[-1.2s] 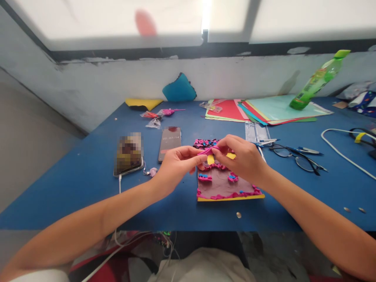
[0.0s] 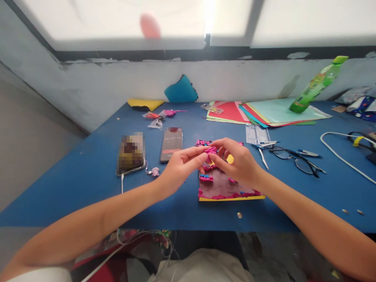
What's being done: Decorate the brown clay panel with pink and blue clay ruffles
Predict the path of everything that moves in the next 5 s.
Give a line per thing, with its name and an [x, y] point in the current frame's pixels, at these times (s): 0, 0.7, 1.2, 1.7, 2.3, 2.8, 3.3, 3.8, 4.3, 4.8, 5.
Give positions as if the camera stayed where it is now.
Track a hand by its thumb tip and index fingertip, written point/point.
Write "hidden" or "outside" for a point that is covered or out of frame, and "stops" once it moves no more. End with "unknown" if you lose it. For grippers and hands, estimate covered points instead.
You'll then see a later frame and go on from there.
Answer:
pink clay piece: [210, 151] [212, 154] [216, 145] [215, 147] [206, 154] [209, 154] [211, 151] [214, 149] [208, 157] [212, 157] [214, 154]
left hand: [212, 156]/[215, 151] [216, 156]/[212, 161] [211, 153]/[210, 156] [210, 154]/[212, 152] [217, 158]/[210, 154] [217, 159]/[209, 157] [211, 154]/[207, 157] [210, 153]/[206, 154] [213, 153]/[213, 155] [212, 155]/[211, 153] [214, 156]/[208, 153]
right hand: [210, 156]/[211, 150] [214, 150]/[219, 158] [223, 133]/[229, 142] [222, 136]/[224, 143] [207, 153]/[207, 158] [209, 153]/[209, 157] [214, 145]/[216, 148] [224, 136]/[223, 137] [210, 155]/[205, 154] [215, 158]/[203, 148] [209, 156]/[209, 153]

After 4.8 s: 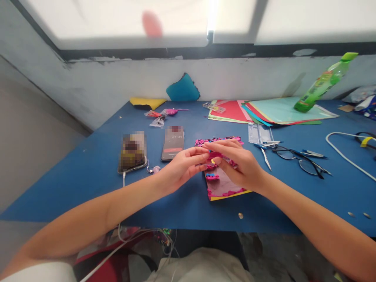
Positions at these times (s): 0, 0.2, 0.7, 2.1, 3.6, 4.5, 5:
left hand: [213, 154]/[212, 152] [215, 155]/[209, 152] [218, 156]/[211, 162] [216, 155]/[212, 162] [215, 156]/[211, 155] [215, 155]/[216, 157] [218, 159]/[215, 162]
right hand: [215, 157]/[204, 147] [209, 155]/[210, 152] [210, 158]/[212, 165] [210, 156]/[204, 154] [215, 152]/[214, 153] [212, 156]/[209, 148] [214, 154]/[211, 151]

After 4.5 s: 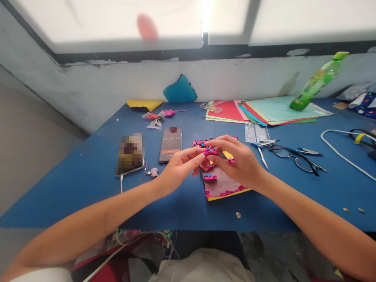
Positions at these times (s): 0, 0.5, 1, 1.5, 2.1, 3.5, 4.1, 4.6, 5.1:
pink clay piece: [209, 154] [208, 154] [209, 152] [206, 153] [204, 150] [215, 163] [213, 154] [209, 145] [206, 156]
decorated brown clay panel: [225, 170] [225, 170] [216, 138] [208, 122] [206, 125] [223, 166] stops
left hand: [211, 156]/[213, 157] [214, 159]/[211, 163] [205, 151]/[205, 162] [204, 151]/[204, 160] [201, 148]/[202, 158] [216, 163]/[209, 177] [213, 156]/[204, 169] [200, 143]/[195, 160] [209, 150]/[205, 165]
right hand: [209, 156]/[205, 148] [211, 154]/[208, 152] [206, 162]/[205, 148] [232, 128]/[221, 125] [220, 129]/[220, 131] [211, 170]/[206, 165] [215, 153]/[215, 154] [221, 143]/[218, 140] [208, 163]/[202, 156]

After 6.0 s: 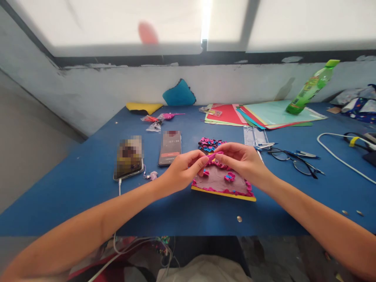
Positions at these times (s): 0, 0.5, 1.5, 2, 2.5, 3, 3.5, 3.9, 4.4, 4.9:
pink clay piece: [211, 157] [213, 150] [207, 159] [212, 151] [207, 158] [208, 159] [216, 163] [217, 157] [219, 152] [212, 158]
left hand: [212, 158]/[205, 169] [205, 151]/[201, 169] [214, 160]/[205, 168] [203, 154]/[202, 164] [206, 155]/[206, 164] [214, 161]/[210, 163] [219, 162]/[210, 171] [212, 161]/[208, 167] [216, 164]/[214, 170] [213, 158]/[215, 157]
right hand: [214, 157]/[214, 155] [221, 143]/[224, 141] [212, 162]/[211, 160] [222, 151]/[221, 148] [212, 161]/[210, 158] [211, 163]/[209, 160] [218, 167]/[221, 167] [222, 158]/[228, 158] [224, 148]/[227, 147] [215, 161]/[212, 150]

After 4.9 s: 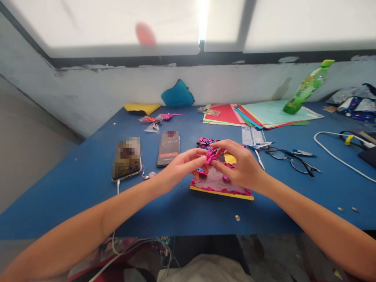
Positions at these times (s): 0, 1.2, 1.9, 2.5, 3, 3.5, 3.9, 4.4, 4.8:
pink clay piece: [210, 157] [219, 149] [209, 161] [210, 156] [207, 155] [207, 161] [207, 160] [205, 156] [205, 157]
left hand: [211, 157]/[213, 156] [220, 172]/[210, 172] [216, 168]/[210, 166] [209, 158]/[204, 163] [208, 159]/[209, 159] [216, 161]/[210, 169] [213, 160]/[208, 168] [209, 159]/[206, 153] [211, 159]/[210, 156]
right hand: [213, 160]/[210, 150] [222, 150]/[227, 149] [213, 161]/[215, 162] [216, 158]/[220, 161] [214, 158]/[216, 159] [209, 166]/[211, 166] [212, 162]/[213, 164] [210, 160]/[216, 161] [216, 163]/[210, 159]

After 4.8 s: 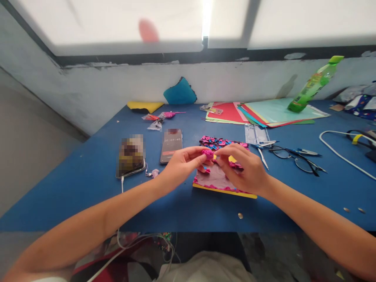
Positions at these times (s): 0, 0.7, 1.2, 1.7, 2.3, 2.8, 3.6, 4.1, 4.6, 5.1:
pink clay piece: [208, 154] [216, 163] [219, 155] [219, 149] [212, 161] [215, 159] [213, 156] [211, 158] stops
left hand: [215, 156]/[214, 154] [219, 164]/[212, 169] [217, 159]/[210, 165] [217, 160]/[208, 164] [219, 164]/[212, 167] [219, 161]/[210, 171] [217, 162]/[213, 161] [214, 168]/[215, 160] [219, 164]/[213, 174] [220, 165]/[210, 176]
right hand: [219, 161]/[214, 157] [218, 163]/[217, 168] [225, 153]/[227, 159] [224, 148]/[229, 148] [211, 167]/[217, 162] [216, 166]/[215, 170] [217, 162]/[225, 170] [216, 168]/[216, 168] [216, 165]/[211, 153] [216, 162]/[215, 166]

